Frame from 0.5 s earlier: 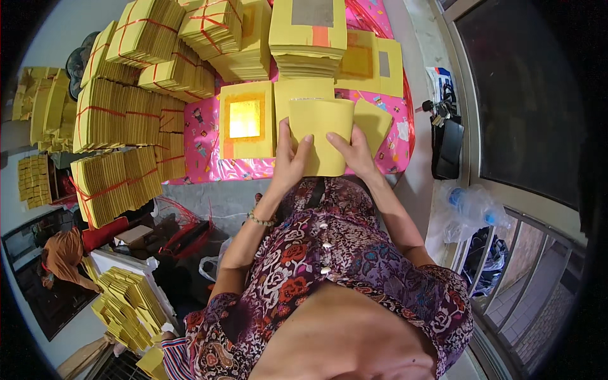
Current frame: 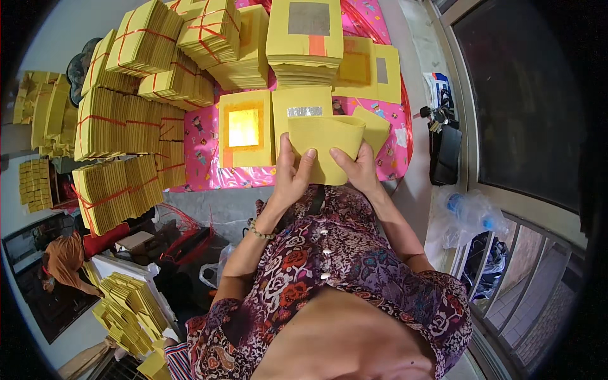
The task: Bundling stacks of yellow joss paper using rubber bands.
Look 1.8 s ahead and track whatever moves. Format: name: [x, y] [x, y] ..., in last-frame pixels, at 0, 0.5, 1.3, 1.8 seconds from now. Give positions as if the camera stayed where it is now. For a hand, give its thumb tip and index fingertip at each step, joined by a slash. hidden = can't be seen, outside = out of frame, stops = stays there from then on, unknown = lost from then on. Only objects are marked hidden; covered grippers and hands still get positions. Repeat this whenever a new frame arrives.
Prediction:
left hand: [314, 150]/[306, 133] [310, 148]/[304, 131] [319, 135]/[316, 124] [329, 132]/[328, 127]
right hand: [333, 150]/[330, 133] [341, 132]/[333, 128] [343, 145]/[337, 149] [349, 147]/[344, 144]

